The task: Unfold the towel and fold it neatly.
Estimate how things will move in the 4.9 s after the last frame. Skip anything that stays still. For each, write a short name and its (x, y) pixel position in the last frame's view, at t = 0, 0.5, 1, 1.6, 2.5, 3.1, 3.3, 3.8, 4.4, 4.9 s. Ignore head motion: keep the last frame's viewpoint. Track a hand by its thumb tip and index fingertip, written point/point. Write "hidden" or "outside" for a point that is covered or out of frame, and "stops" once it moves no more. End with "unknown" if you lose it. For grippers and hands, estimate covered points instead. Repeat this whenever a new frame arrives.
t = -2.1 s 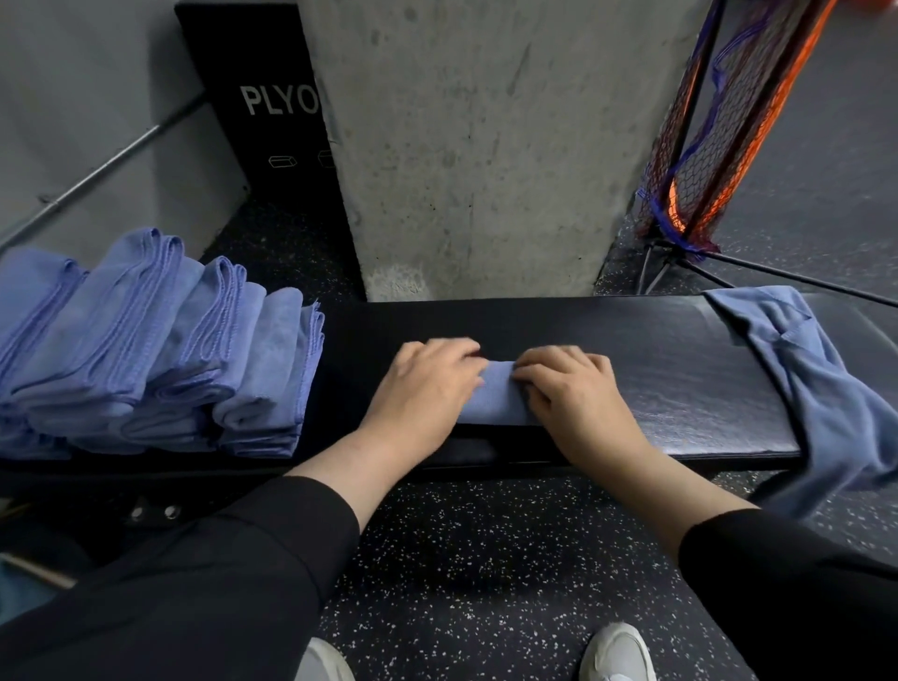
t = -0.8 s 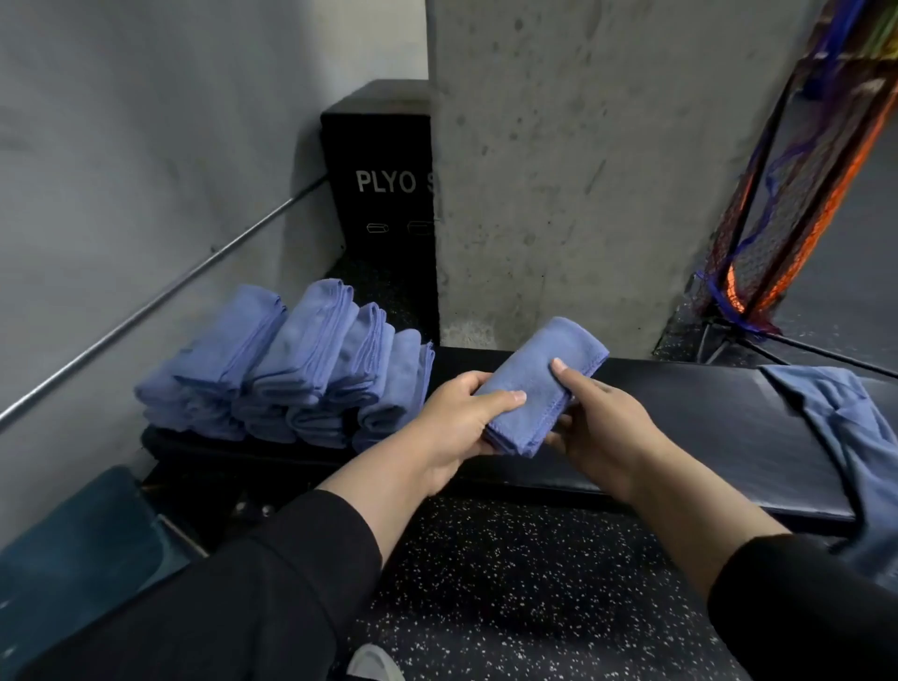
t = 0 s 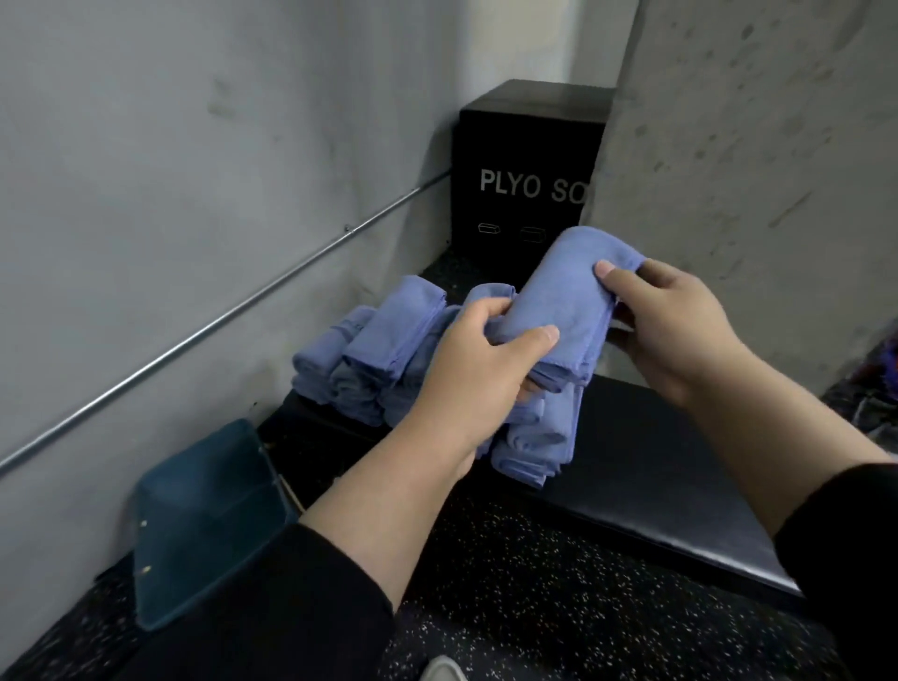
blue towel: (565, 303) (415, 307) (426, 311) (462, 328) stops
left hand: (549, 326)/(529, 302) (394, 321)/(380, 316) (416, 315)/(403, 291) (805, 444)/(789, 422) outside/(868, 513) (859, 500)/(820, 483) (774, 452)/(757, 480) (752, 406)/(747, 434) (779, 395)/(767, 418) (814, 460)/(781, 472)
right hand: (598, 268)/(586, 269) (442, 271)/(459, 287) (476, 257)/(481, 250) (875, 509)/(879, 486) outside (841, 422)/(807, 439) (827, 412)/(797, 431) (771, 451)/(784, 443) (806, 458)/(806, 470) (830, 444)/(844, 470)

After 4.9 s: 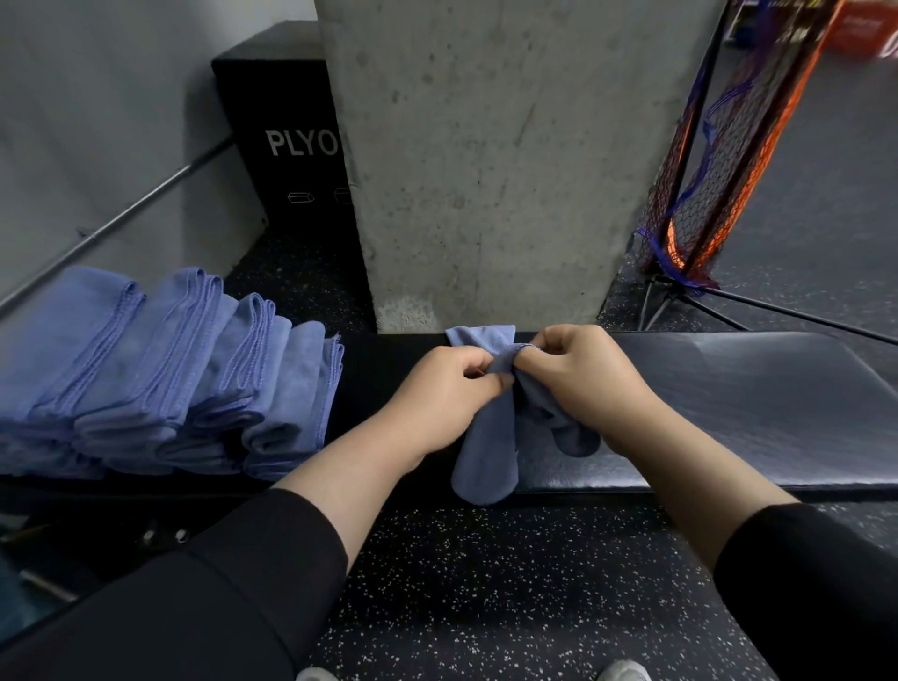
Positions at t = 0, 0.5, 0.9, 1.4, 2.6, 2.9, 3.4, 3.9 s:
blue towel: (505, 407) (488, 387) (508, 330) (519, 391) (525, 264) (527, 261) (531, 402) (534, 493)
left hand: (515, 372)/(500, 390) (464, 375)/(465, 361) (395, 311)/(413, 321) (421, 337)/(432, 345) (373, 220)/(404, 210) (368, 215)/(396, 202) (429, 340)/(417, 372) (438, 503)/(436, 531)
right hand: (525, 353)/(534, 374) (548, 367)/(560, 379) (636, 288)/(620, 303) (601, 356)/(619, 384) (664, 272)/(644, 252) (680, 268)/(664, 237) (604, 381)/(628, 415) (615, 473)/(638, 510)

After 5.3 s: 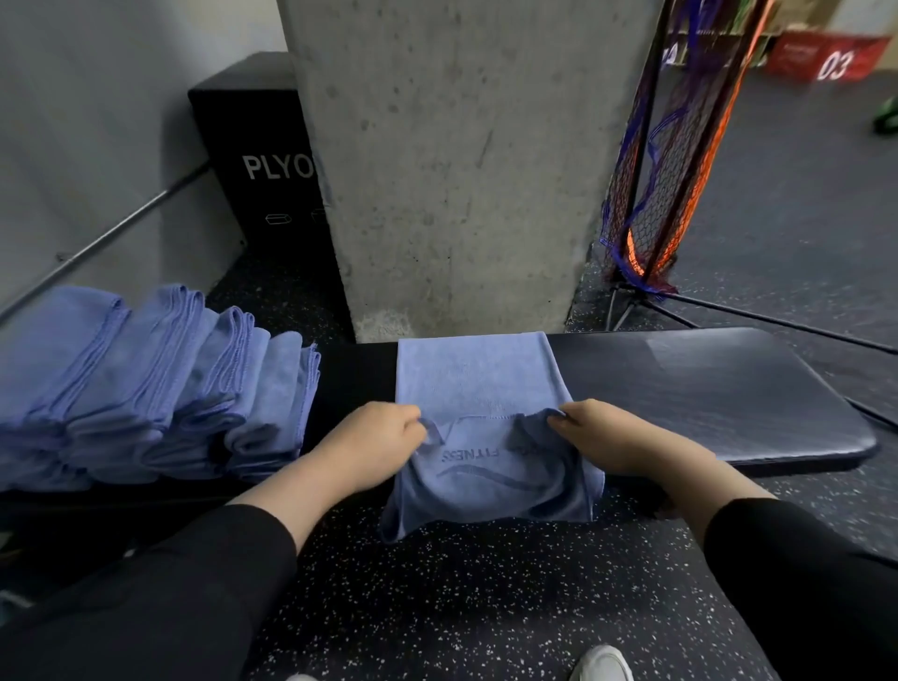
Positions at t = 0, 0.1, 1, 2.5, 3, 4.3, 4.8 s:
blue towel: (488, 433) (486, 430) (484, 437) (480, 443) (479, 442) (481, 461) (443, 535)
left hand: (418, 422)/(396, 439) (409, 394)/(392, 416) (411, 389)/(407, 405) (385, 374)/(380, 392) (381, 364)/(382, 353) (365, 368)/(343, 382) (233, 307)/(234, 334)
right hand: (549, 412)/(578, 439) (554, 400)/(570, 430) (537, 384)/(547, 410) (547, 362)/(557, 389) (539, 352)/(553, 360) (607, 356)/(618, 326) (660, 345)/(606, 318)

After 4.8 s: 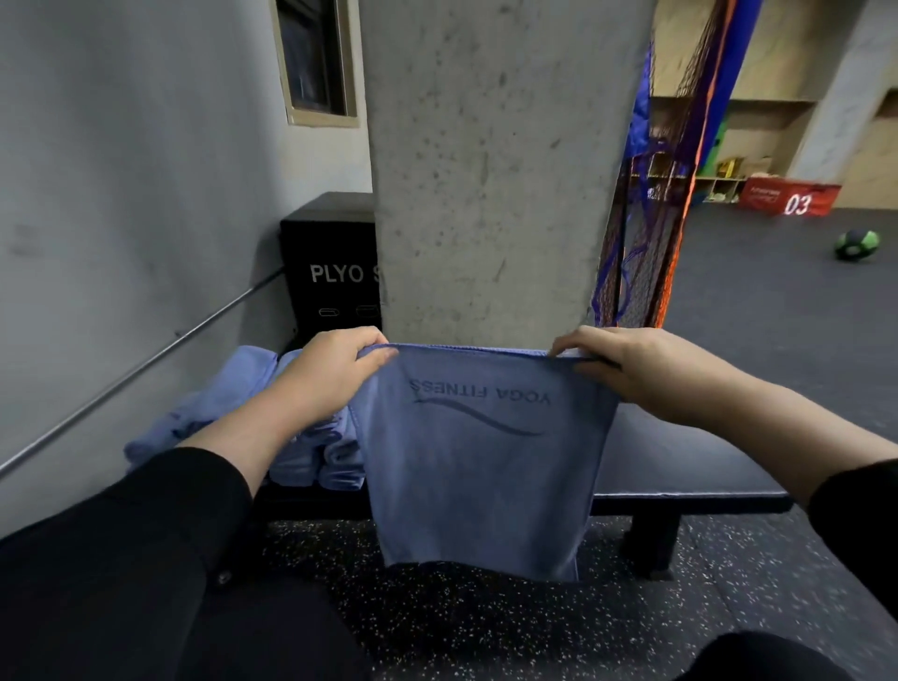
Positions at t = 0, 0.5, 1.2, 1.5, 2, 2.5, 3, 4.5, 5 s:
blue towel: (484, 456) (477, 459) (507, 467) (517, 459) (502, 429) (490, 461) (486, 452) (492, 433) (487, 428)
left hand: (389, 350)/(385, 363) (377, 335)/(376, 348) (395, 374)/(377, 370) (393, 390)/(390, 386) (412, 352)/(421, 348) (472, 464)/(467, 441) (462, 425)/(459, 424) (464, 475)/(443, 459) (419, 447)/(426, 451)
right hand: (574, 364)/(553, 354) (584, 362)/(548, 353) (622, 352)/(619, 353) (607, 355)/(615, 353) (569, 344)/(579, 351) (504, 464)/(511, 445) (501, 443)/(508, 418) (478, 461)/(481, 464) (536, 478)/(535, 475)

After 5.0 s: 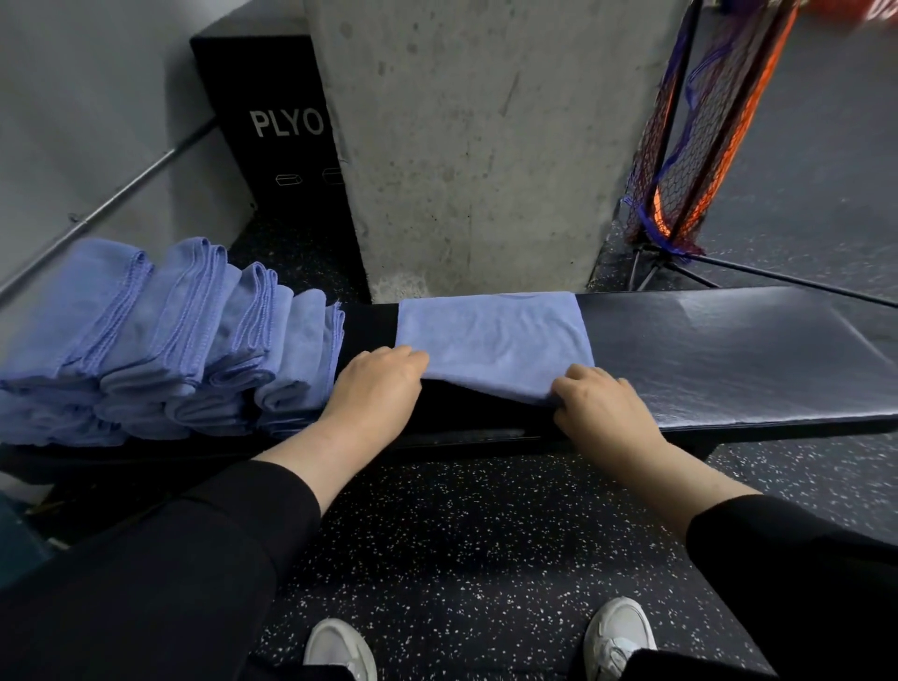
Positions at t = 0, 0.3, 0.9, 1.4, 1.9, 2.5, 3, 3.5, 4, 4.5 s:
blue towel: (495, 344) (501, 348) (507, 384) (508, 380) (493, 376) (490, 366) (491, 365) (497, 356) (508, 385) (514, 372)
left hand: (398, 377)/(408, 382) (378, 400)/(389, 405) (385, 426)/(373, 434) (384, 336)/(389, 340) (467, 371)/(470, 342) (448, 382)/(449, 362) (419, 395)/(440, 390) (432, 419)/(435, 409) (458, 379)/(465, 355) (474, 342)/(480, 331)
right hand: (565, 409)/(564, 405) (619, 404)/(606, 400) (650, 417)/(646, 427) (603, 313)/(600, 320) (541, 326)/(544, 313) (514, 362)/(512, 334) (474, 492)/(466, 442) (518, 409)/(527, 422) (565, 364)/(561, 384) (561, 328)/(570, 311)

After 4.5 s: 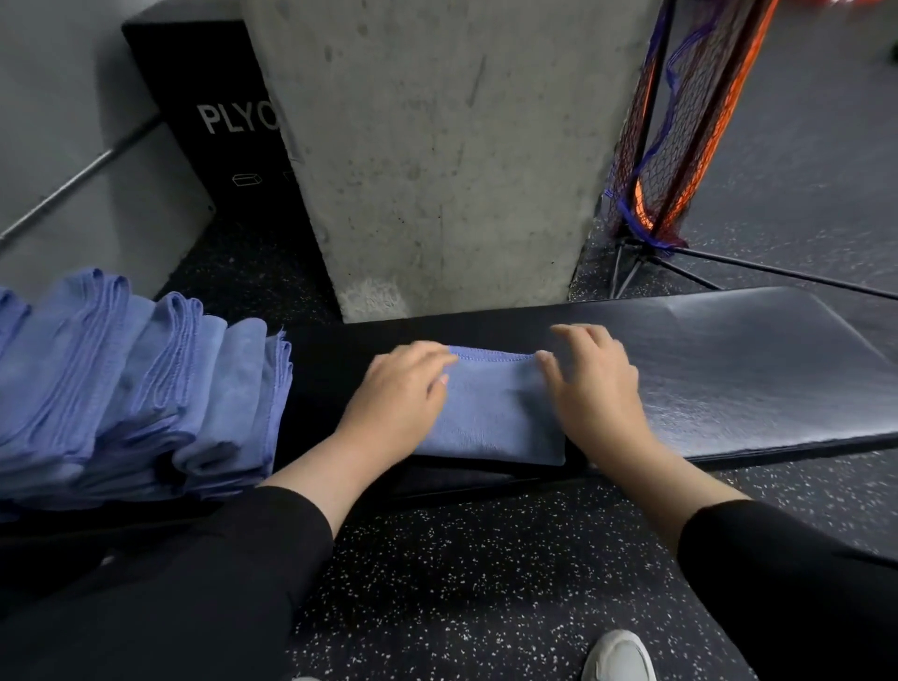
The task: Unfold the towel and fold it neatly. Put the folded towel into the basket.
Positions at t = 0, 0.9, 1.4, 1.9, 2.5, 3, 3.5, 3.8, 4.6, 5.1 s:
blue towel: (491, 404) (487, 393) (488, 399) (483, 398) (495, 391) (432, 386) (365, 385) (359, 386) (379, 378) (379, 378)
left hand: (442, 374)/(451, 358) (459, 461)/(457, 403) (442, 382)/(428, 376) (470, 415)/(472, 376) (455, 412)/(441, 395) (378, 426)/(385, 435) (287, 487)/(297, 483) (303, 528)/(321, 487) outside outside
right hand: (543, 352)/(553, 330) (534, 438)/(528, 418) (537, 381)/(547, 379) (494, 429)/(488, 376) (513, 374)/(521, 346) (433, 367)/(432, 367) (338, 361)/(341, 367) (333, 383)/(330, 357) outside outside

